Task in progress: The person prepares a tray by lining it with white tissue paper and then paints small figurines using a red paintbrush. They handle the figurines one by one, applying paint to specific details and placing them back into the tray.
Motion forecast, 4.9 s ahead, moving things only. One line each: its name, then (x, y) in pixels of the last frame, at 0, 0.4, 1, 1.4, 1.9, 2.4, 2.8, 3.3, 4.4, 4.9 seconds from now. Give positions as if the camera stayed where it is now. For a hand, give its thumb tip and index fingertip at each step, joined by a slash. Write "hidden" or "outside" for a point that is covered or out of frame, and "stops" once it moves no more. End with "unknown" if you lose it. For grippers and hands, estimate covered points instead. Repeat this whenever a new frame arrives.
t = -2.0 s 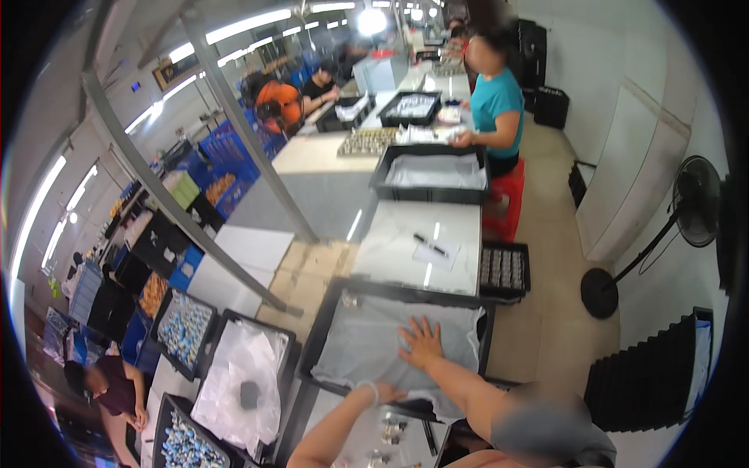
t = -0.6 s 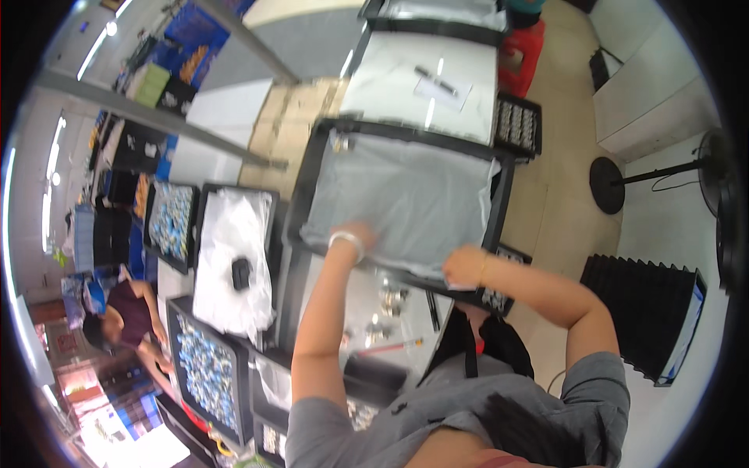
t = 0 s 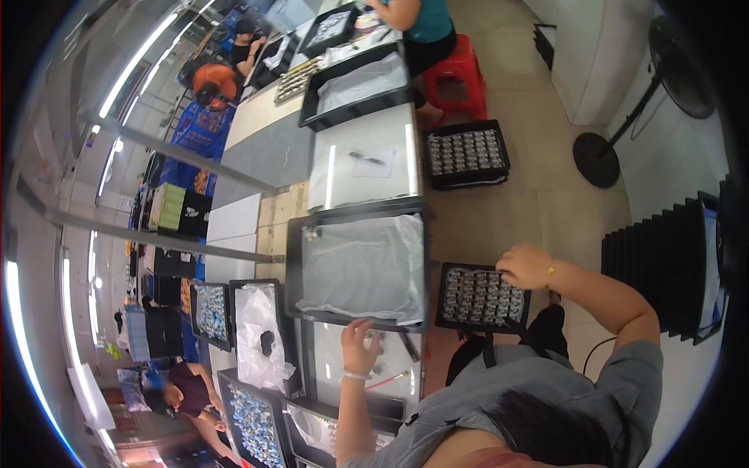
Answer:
right hand: (504, 278)/(503, 272) (592, 233)/(589, 227) (580, 152)/(577, 150) (595, 142)/(596, 144) (581, 102)/(584, 105) (497, 25)/(498, 28) (522, 32)/(525, 35) (468, 18)/(470, 20) (414, 18)/(415, 20) (427, 26)/(428, 27)

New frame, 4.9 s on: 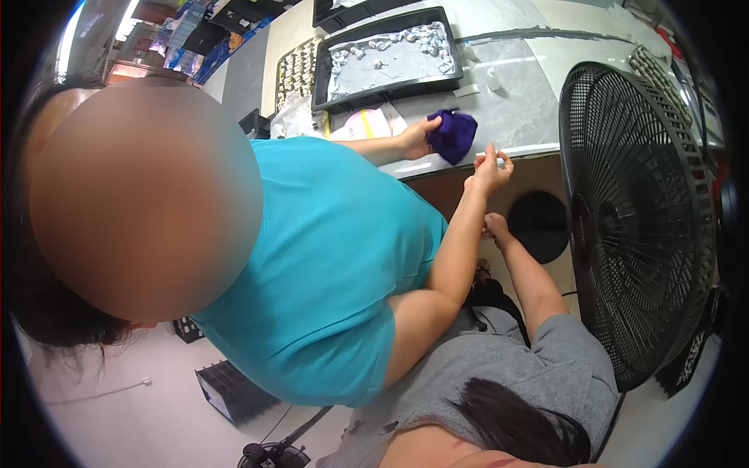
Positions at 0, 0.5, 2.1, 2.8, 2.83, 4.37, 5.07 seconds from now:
left hand: (399, 351)/(396, 346) (399, 355)/(398, 349) (302, 382)/(305, 382) (264, 355)/(269, 355) (263, 355)/(267, 355) (168, 229)/(164, 223) (173, 226)/(171, 219)
right hand: (481, 218)/(478, 219) (494, 242)/(492, 243) (321, 291)/(325, 290) (216, 286)/(218, 285) (216, 288)/(218, 287) (224, 275)/(225, 275) (208, 265)/(211, 264)

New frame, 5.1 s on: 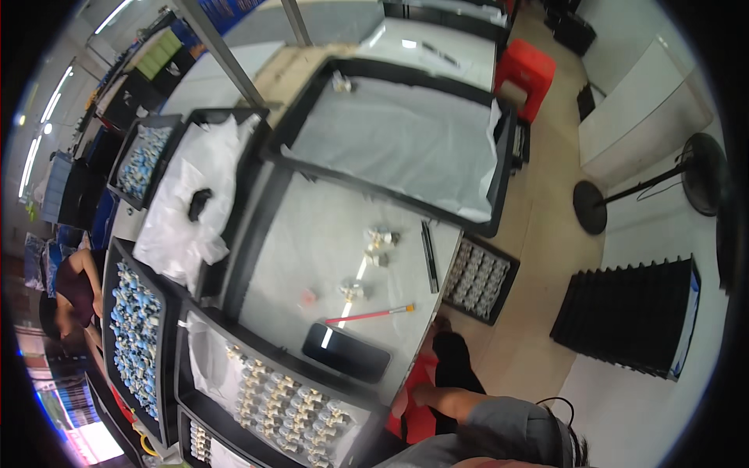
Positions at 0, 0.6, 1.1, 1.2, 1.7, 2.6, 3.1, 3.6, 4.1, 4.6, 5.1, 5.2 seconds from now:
red paintbrush: (370, 315) (370, 315) (370, 315) (370, 315) (370, 315) (370, 315) (370, 288) (416, 317) (312, 428) (314, 455) (322, 443) (325, 448)
small blue-haired figurine: hidden hidden hidden hidden (242, 426) (237, 338) (243, 420) outside outside (294, 467) stops
left hand: (265, 449)/(246, 440) (252, 450)/(238, 444) (267, 456)/(251, 451) (278, 462)/(255, 451) outside (236, 332)/(225, 318) (237, 407)/(229, 384) outside/(269, 440) outside/(280, 448) (320, 453)/(289, 447) (321, 453)/(284, 439) (321, 454)/(285, 440)
right hand: (418, 404)/(416, 400) (408, 399)/(401, 389) (392, 373)/(382, 363) (388, 368)/(378, 359) (407, 385)/(399, 372) (379, 382)/(376, 376) (398, 294)/(396, 286) (403, 333)/(399, 325) (300, 435)/(289, 428) (304, 461)/(294, 449) (307, 444)/(306, 443) (306, 448)/(306, 446)

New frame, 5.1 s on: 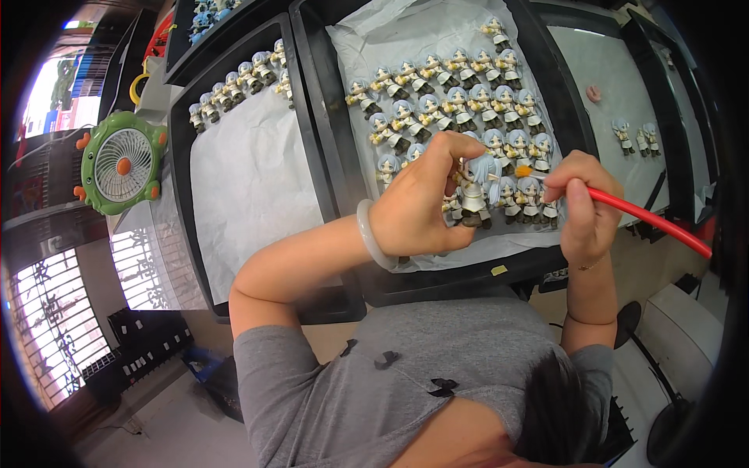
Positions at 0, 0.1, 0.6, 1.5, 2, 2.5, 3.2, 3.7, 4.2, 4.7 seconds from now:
red paintbrush: (614, 204) (608, 215) (546, 203) (548, 207) (608, 189) (613, 221) (615, 197) (612, 198) (610, 206) (603, 187)
small blue-haired figurine: (476, 191) (478, 193) (477, 201) (484, 209) (482, 206) (480, 202) (238, 78) (273, 96) stops
left hand: (464, 224)/(478, 150) (465, 225)/(478, 152) (467, 222)/(497, 162) (461, 228)/(505, 170) (466, 234)/(490, 165) (468, 229)/(482, 163) (264, 91)/(241, 56) (289, 115)/(275, 78) (443, 33)/(455, 17) (488, 9)/outside
right hand: (572, 186)/(553, 183) (560, 188)/(544, 187) (502, 192)/(513, 161) (506, 191)/(516, 162) (603, 184)/(557, 179) (550, 221)/(541, 222) (576, 179)/(558, 188) (567, 176)/(552, 186) (558, 178)/(551, 189) (559, 167)/(556, 177)

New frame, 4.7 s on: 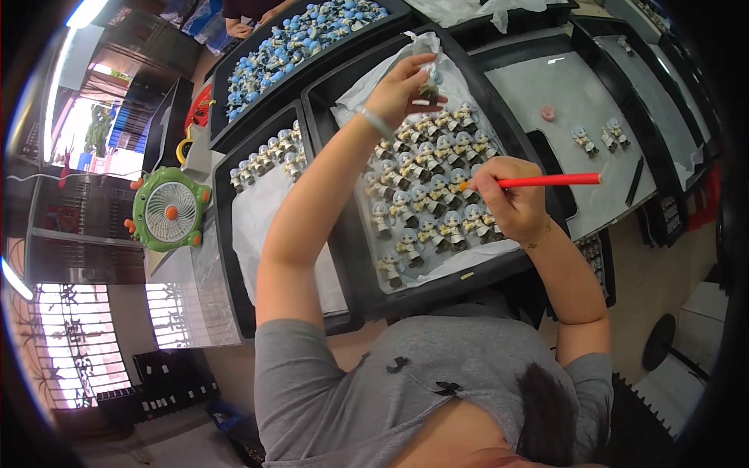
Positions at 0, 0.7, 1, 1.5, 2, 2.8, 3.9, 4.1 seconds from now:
red paintbrush: (532, 181) (541, 157) (539, 145) (535, 184) (467, 224) (517, 187) (513, 200) (513, 207)
small blue-haired figurine: (428, 82) (387, 257) (393, 263) (396, 253) (403, 248) (274, 179) stops
left hand: (427, 75)/(434, 63) (395, 304)/(392, 199) (407, 295)/(394, 220) (403, 276)/(400, 218) (410, 274)/(402, 219) (282, 194)/(274, 165) (431, 120)/(420, 111) (433, 123)/(421, 114)
right hand: (477, 176)/(482, 185) (491, 153)/(486, 170) (494, 143)/(490, 160) (492, 177)/(485, 190) (449, 238)/(443, 229) (482, 187)/(473, 199) (463, 196)/(463, 200) (461, 205)/(463, 206)

